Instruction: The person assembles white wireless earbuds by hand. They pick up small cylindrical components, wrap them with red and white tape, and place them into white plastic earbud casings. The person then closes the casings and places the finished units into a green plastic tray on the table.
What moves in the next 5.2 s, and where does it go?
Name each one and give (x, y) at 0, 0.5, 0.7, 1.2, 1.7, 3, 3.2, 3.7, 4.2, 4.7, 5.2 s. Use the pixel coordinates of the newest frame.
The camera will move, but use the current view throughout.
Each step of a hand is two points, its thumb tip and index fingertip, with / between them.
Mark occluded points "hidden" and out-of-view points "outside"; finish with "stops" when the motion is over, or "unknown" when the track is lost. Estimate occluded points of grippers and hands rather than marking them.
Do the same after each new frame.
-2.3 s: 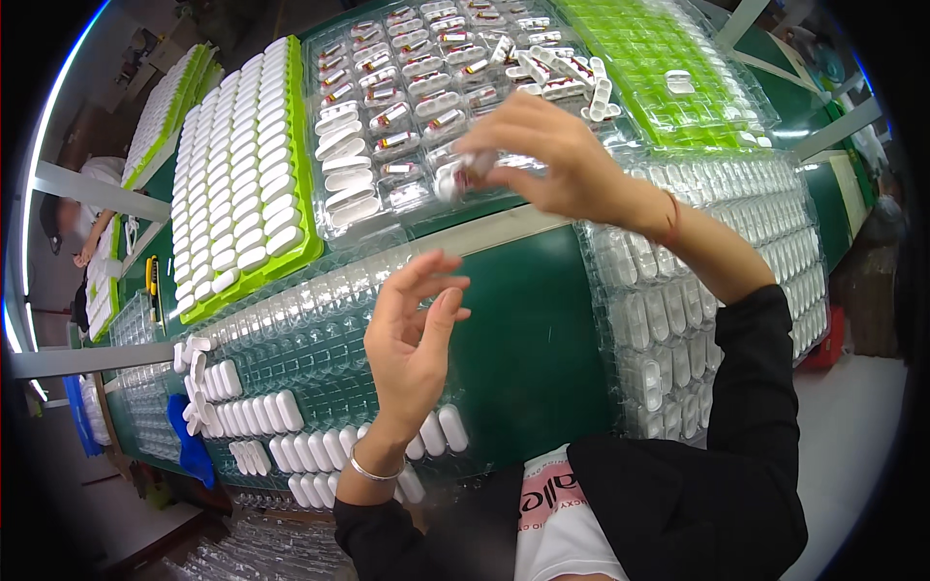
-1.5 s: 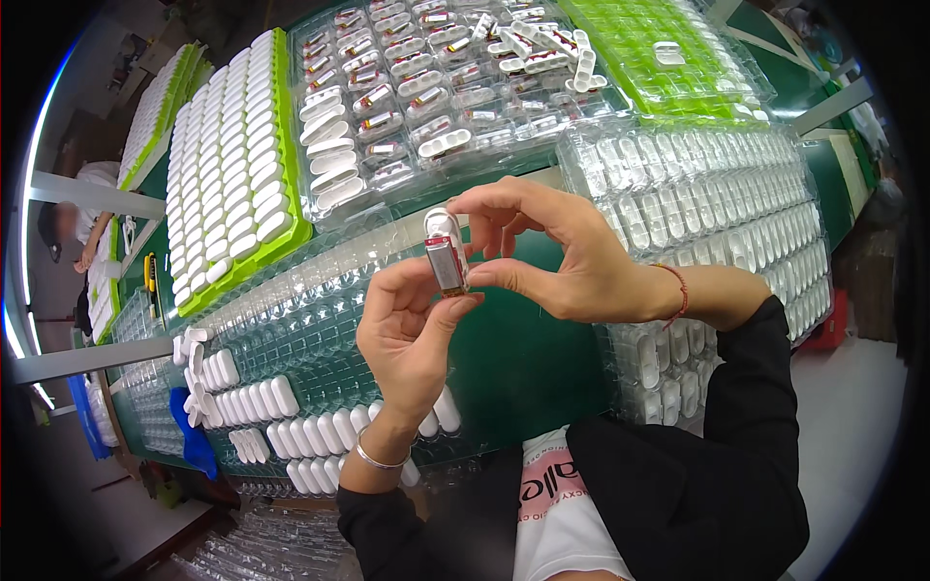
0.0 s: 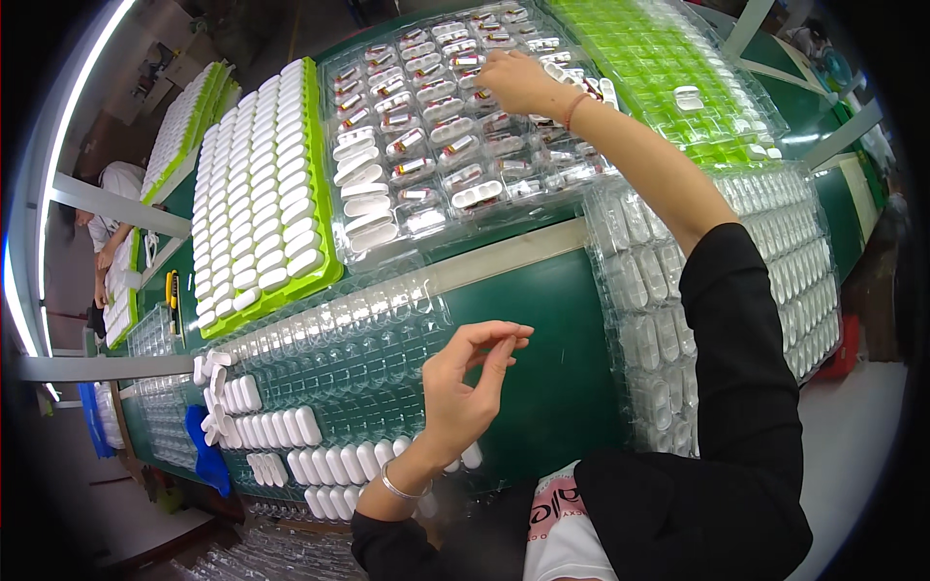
white case insert with battery and red circuit board: (474, 81) (449, 178) (486, 306) (513, 350) (516, 354) hidden hidden hidden hidden hidden hidden
white case insert with battery and red circuit board: (477, 193) (477, 193) (477, 193) (477, 193) (477, 193) (477, 193) (472, 197) (485, 234) (513, 323) (513, 312) (535, 89)
left hand: (508, 343)/(510, 327) (447, 300)/(451, 271) (478, 306)/(474, 258) (511, 366)/(491, 334) (525, 370)/(496, 344) (475, 357)/(477, 335) (487, 356)/(493, 344) (469, 336)/(468, 315) (500, 339)/(476, 318) (501, 336)/(482, 312) (487, 350)/(491, 334)
right hand: (496, 91)/(485, 88) (489, 167)/(454, 171) (532, 287)/(499, 320) (537, 369)/(514, 329) (530, 350)/(522, 334) (532, 151)/(525, 135) (491, 195)/(481, 184) (491, 238)/(476, 232) (522, 334)/(481, 298) (519, 319)/(493, 284) (534, 93)/(522, 71)

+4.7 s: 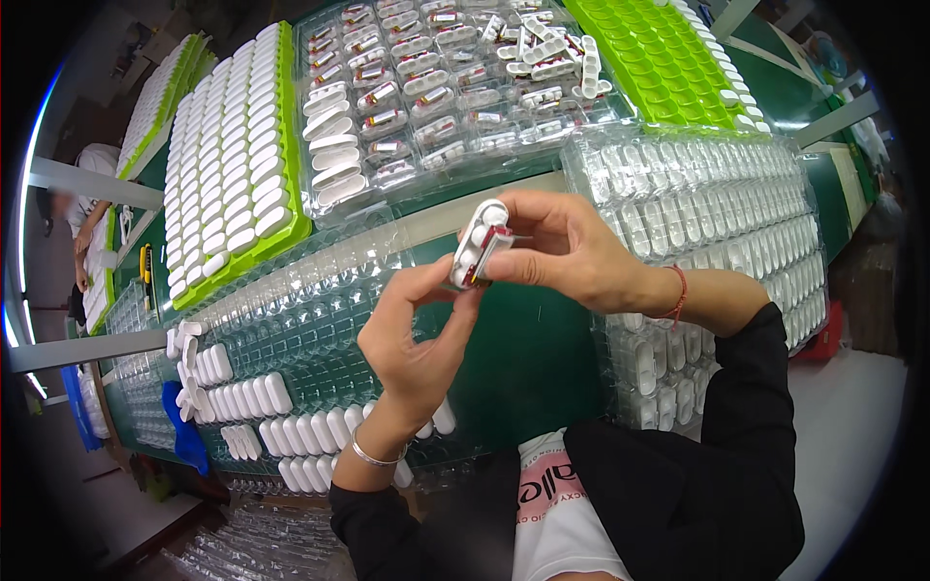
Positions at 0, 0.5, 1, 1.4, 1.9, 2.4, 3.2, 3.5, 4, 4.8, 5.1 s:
white case insert with battery and red circuit board: (480, 244) (513, 37) hidden hidden hidden hidden hidden hidden hidden hidden hidden
white case insert with battery and red circuit board: hidden hidden (439, 20) (434, 28) (501, 229) (507, 289) (497, 285) (511, 271) (495, 296) stops
left hand: (472, 285)/(450, 257) (458, 302)/(461, 284) (458, 306)/(464, 293) (434, 274)/(443, 255) (491, 250)/(479, 213) (512, 309)/(493, 271) (504, 302)/(483, 279) (504, 295)/(487, 260) (504, 316)/(483, 277) (512, 326)/(489, 283) (504, 313)/(498, 281)
right hand: (490, 261)/(462, 226) (514, 47)/(502, 26) (455, 39)/(448, 30) (448, 37)/(445, 31) (558, 253)/(528, 216) (540, 286)/(523, 255) (534, 280)/(541, 261) (549, 250)/(546, 205) (539, 292)/(523, 274) (535, 299)/(519, 285) (545, 307)/(527, 290)

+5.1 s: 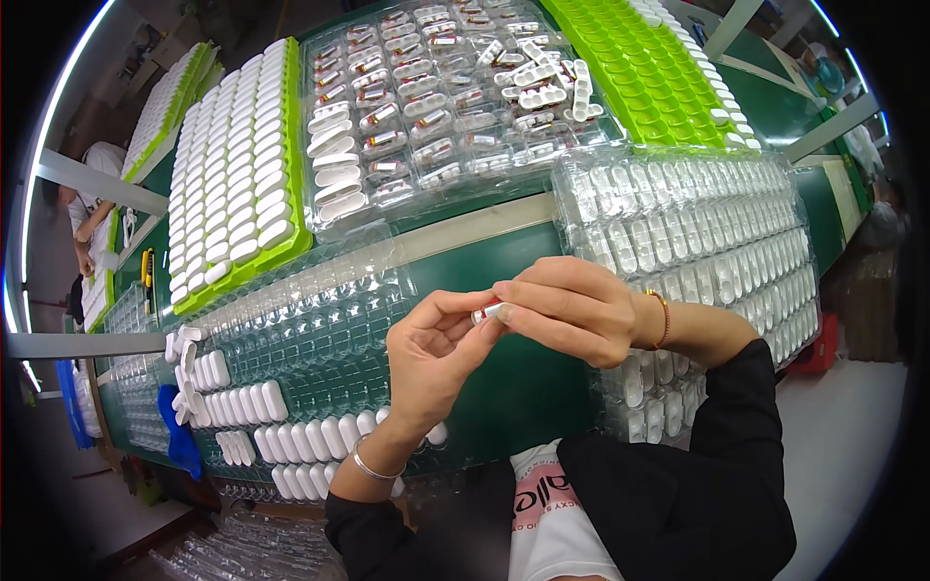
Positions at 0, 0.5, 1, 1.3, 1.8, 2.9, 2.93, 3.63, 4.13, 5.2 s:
white case insert with battery and red circuit board: (490, 312) (479, 237) hidden hidden hidden hidden hidden hidden hidden hidden
white earbud case body: hidden hidden (273, 402) (273, 402) (261, 373) (468, 316) (467, 317) (478, 304) (504, 306) (492, 325)
white earbud case lid: hidden hidden hidden hidden hidden (724, 274) (725, 274) (557, 269) (546, 298) (544, 307)
left hand: (493, 326)/(488, 296) (471, 284)/(458, 243) (342, 363)/(347, 348) (259, 412)/(253, 404) (263, 385)/(247, 367) (453, 320)/(467, 298) (453, 320)/(466, 299) (482, 316)/(465, 273) (514, 329)/(490, 269) (482, 329)/(486, 306)
right hand: (532, 321)/(513, 303) (520, 224)/(499, 211) (573, 145)/(565, 135) (579, 225)/(568, 216) (623, 304)/(616, 289) (716, 283)/(728, 279) (718, 282)/(730, 278) (567, 279)/(539, 241) (546, 315)/(520, 257) (548, 335)/(516, 270)

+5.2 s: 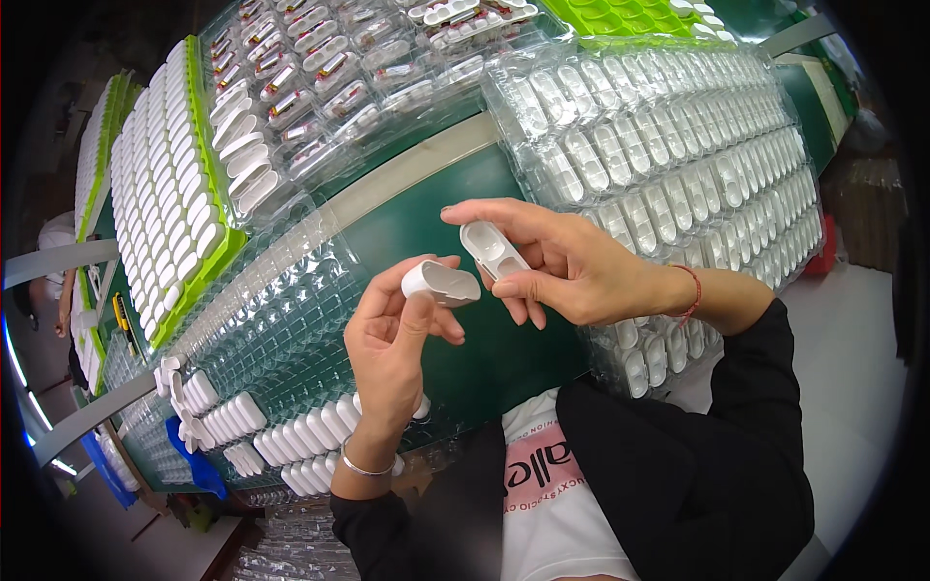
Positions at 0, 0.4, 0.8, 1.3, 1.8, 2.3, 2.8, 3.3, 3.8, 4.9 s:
white earbud case body: (440, 285) (451, 294) (482, 289) (459, 260) (440, 271) (460, 277) (471, 279) (470, 297) (408, 242) outside
white earbud case lid: (494, 254) (495, 238) (498, 244) (495, 240) (493, 263) (489, 252) (494, 251) (488, 264) (411, 202) outside
left hand: (425, 294)/(428, 264) (437, 275)/(424, 265) (462, 321)/(459, 291) (465, 287)/(449, 264) (458, 268)/(455, 226) (449, 286)/(446, 248) (468, 297)/(449, 252) (461, 311)/(456, 265) (416, 262)/(396, 226) (256, 370)/(255, 363)
right hand: (505, 287)/(450, 216) (501, 253)/(449, 195) (505, 256)/(455, 204) (500, 252)/(458, 196) (495, 277)/(448, 216) (499, 273)/(458, 208) (505, 264)/(451, 215) (502, 275)/(442, 230) (441, 268)/(427, 244) outside

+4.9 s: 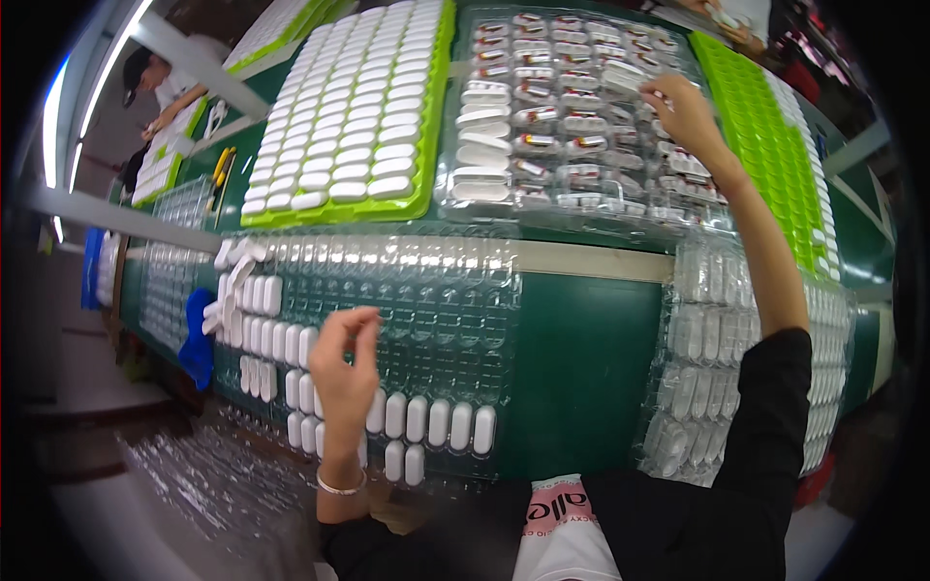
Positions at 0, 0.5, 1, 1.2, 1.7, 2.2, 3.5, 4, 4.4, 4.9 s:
white earbud case body: (308, 347) (299, 333) (579, 361) (588, 345) (610, 361) (572, 343) (575, 371) (580, 378) (582, 379) (586, 383)
white earbud case lid: hidden hidden (789, 392) (786, 388) (794, 384) (555, 291) (603, 368) (615, 369) (608, 370) (603, 375)
left hand: (370, 324)/(372, 317) (297, 336)/(287, 328) (540, 360)/(564, 339) (555, 346)/(575, 329) (590, 367)/(590, 327) (551, 353)/(554, 310) (558, 385)/(554, 335) (561, 396)/(556, 344) (565, 396)/(561, 345) (571, 403)/(565, 351)
right hand: (649, 96)/(646, 91) (751, 330)/(747, 319) (789, 393)/(791, 387) (780, 393)/(783, 391) (789, 391)/(792, 379) (765, 374)/(767, 361) (619, 382)/(588, 326) (616, 387)/(588, 332) (608, 387)/(590, 332) (604, 394)/(586, 339)

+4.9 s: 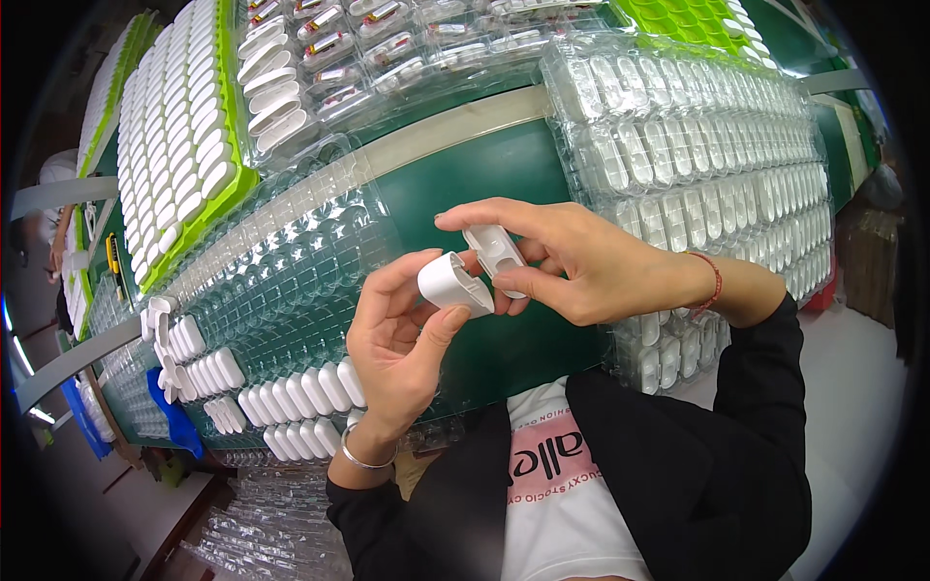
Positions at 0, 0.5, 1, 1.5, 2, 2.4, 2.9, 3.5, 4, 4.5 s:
white earbud case body: (455, 285) (447, 279) (453, 277) (452, 270) (466, 268) (487, 263) (468, 271) (440, 264) outside outside
white earbud case lid: (497, 257) (493, 254) (495, 252) (498, 238) (493, 239) (493, 241) (492, 243) (448, 228) outside outside
left hand: (463, 311)/(429, 251) (455, 306)/(420, 242) (460, 302)/(432, 238) (441, 289)/(425, 237) (460, 288)/(442, 236) (473, 301)/(460, 266) (459, 288)/(439, 241) (439, 277)/(418, 244) (413, 264)/(400, 228) (217, 318)/(212, 308)
right hand: (505, 282)/(444, 225) (503, 280)/(435, 219) (504, 277)/(437, 218) (504, 251)/(450, 204) (506, 263)/(449, 209) (505, 246)/(446, 190) (506, 261)/(446, 216) (480, 233)/(440, 184) outside outside

